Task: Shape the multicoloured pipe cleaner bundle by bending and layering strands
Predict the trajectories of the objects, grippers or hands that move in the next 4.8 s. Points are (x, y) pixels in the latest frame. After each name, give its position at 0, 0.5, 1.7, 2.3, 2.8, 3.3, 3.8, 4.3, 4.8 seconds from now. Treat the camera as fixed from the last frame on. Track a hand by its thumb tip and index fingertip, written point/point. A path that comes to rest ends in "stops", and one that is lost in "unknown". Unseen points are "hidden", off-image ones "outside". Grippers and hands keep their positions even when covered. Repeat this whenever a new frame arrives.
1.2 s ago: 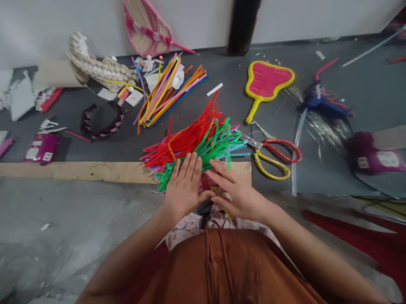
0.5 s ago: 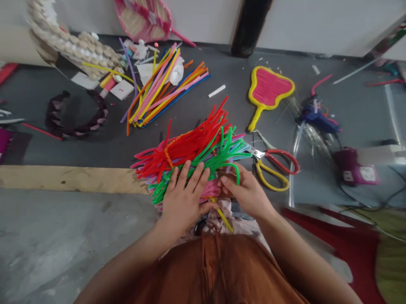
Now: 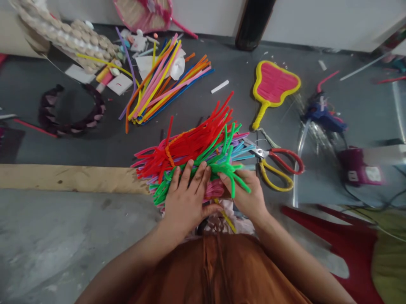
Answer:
left hand: (224, 205)/(210, 168) (216, 202)/(200, 168) (223, 190)/(211, 162) (224, 194)/(207, 171) (198, 204)/(191, 184) (225, 193)/(208, 162) (222, 194)/(204, 161) (215, 186)/(205, 161) (210, 196)/(207, 160)
right hand: (224, 173)/(219, 172) (238, 178)/(230, 164) unknown

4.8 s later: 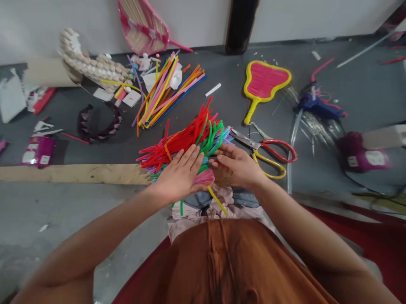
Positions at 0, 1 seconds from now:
right hand: (215, 156)/(215, 149) (207, 157)/(195, 155)

